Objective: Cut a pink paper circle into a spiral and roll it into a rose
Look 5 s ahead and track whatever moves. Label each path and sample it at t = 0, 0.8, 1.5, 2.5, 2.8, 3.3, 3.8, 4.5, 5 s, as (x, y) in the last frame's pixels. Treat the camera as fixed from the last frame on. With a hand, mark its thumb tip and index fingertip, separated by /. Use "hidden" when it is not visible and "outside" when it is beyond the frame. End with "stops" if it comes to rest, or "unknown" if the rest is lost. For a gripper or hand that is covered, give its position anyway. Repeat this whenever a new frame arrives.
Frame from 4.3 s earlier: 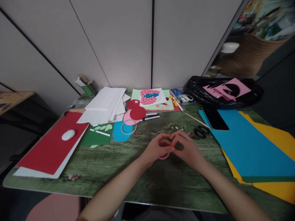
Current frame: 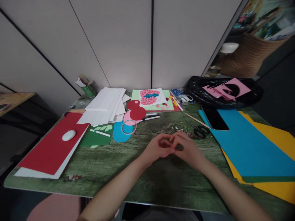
pink paper spiral: (166, 147) (164, 152) (165, 153) (164, 153) stops
left hand: (177, 151)/(174, 139) (173, 147)/(169, 136) (177, 151)/(174, 139) (174, 150)/(171, 136) (175, 150)/(172, 138) (174, 147)/(169, 136) (171, 146)/(167, 132) (175, 150)/(170, 135) (172, 146)/(167, 133)
right hand: (170, 148)/(174, 150) (171, 146)/(165, 144) (169, 147)/(173, 149) (169, 148)/(166, 148) (168, 147)/(172, 149) (169, 145)/(171, 146) (170, 145)/(162, 142) (169, 146)/(172, 147) (170, 145)/(168, 142)

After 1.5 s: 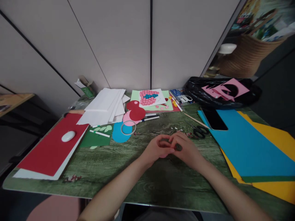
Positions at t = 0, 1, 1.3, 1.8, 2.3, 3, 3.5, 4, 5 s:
left hand: (176, 151)/(173, 139) (173, 150)/(171, 137) (175, 151)/(172, 138) (173, 148)/(169, 136) (170, 146)/(166, 133) (174, 150)/(170, 135) (171, 146)/(166, 133) (173, 152)/(171, 137) (172, 149)/(170, 136)
right hand: (168, 148)/(173, 150) (169, 149)/(166, 148) (167, 147)/(171, 149) (169, 145)/(171, 146) (170, 145)/(162, 142) (169, 147)/(171, 148) (169, 145)/(167, 143) (168, 149)/(165, 149) (169, 147)/(166, 146)

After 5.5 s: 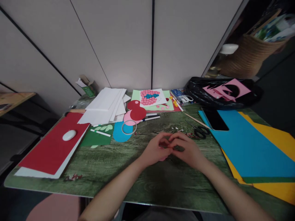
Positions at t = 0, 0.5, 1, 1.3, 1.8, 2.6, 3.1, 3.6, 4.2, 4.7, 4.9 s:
pink paper spiral: (164, 146) (163, 156) (161, 154) (161, 154) (163, 155) stops
left hand: (173, 151)/(174, 136) (176, 149)/(173, 137) (171, 144)/(168, 135) (171, 144)/(168, 134) (175, 149)/(172, 138) (175, 151)/(173, 137) (177, 154)/(174, 138) (174, 147)/(171, 135) (173, 152)/(172, 139) (176, 153)/(173, 139) (176, 152)/(174, 139)
right hand: (170, 149)/(170, 149) (171, 147)/(174, 148) (171, 145)/(164, 142) (170, 145)/(165, 143) (170, 146)/(173, 147) (169, 151)/(164, 148) (169, 150)/(174, 151) (171, 146)/(170, 146) (169, 151)/(166, 150) (169, 150)/(173, 150) (170, 148)/(174, 149)

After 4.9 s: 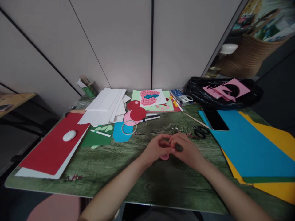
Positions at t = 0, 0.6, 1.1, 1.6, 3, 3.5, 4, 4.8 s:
pink paper spiral: (165, 156) (162, 153) (163, 155) (163, 153) (166, 148) (166, 148) (166, 149) (165, 141)
left hand: (176, 152)/(173, 139) (173, 147)/(170, 136) (175, 150)/(172, 138) (175, 148)/(171, 136) (174, 150)/(170, 138) (170, 145)/(167, 136) (170, 147)/(168, 136) (174, 147)/(171, 137)
right hand: (169, 148)/(174, 149) (170, 146)/(167, 145) (170, 148)/(172, 148) (169, 147)/(171, 147) (169, 147)/(171, 148) (170, 145)/(168, 143) (169, 146)/(165, 143) (170, 145)/(170, 145)

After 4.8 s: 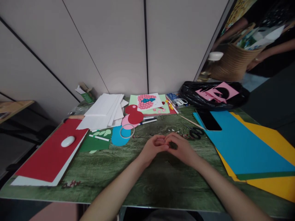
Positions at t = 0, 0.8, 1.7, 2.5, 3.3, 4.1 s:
pink paper spiral: (161, 142) (164, 148) (164, 148) (166, 147) stops
right hand: (166, 146)/(166, 146) (165, 147)/(161, 145) (167, 146)/(160, 143) (166, 147)/(168, 148) (166, 145)/(159, 142) (166, 147)/(165, 147)

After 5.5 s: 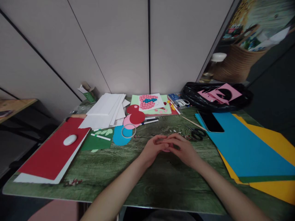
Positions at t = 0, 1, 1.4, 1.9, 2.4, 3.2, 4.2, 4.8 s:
pink paper spiral: (166, 148) (166, 147) (168, 150) (168, 153) (166, 149) (166, 147) (166, 143) (164, 140)
left hand: (169, 146)/(168, 138) (169, 146)/(167, 138) (166, 144)/(167, 138) (171, 152)/(170, 140) (170, 150)/(167, 136) (171, 150)/(174, 142) (172, 147)/(170, 139) (169, 146)/(164, 132)
right hand: (168, 146)/(163, 143) (167, 148)/(165, 144) (168, 147)/(164, 143) (170, 152)/(164, 150) (169, 145)/(161, 143) (168, 146)/(171, 142) (171, 143)/(171, 143) (170, 145)/(168, 144)

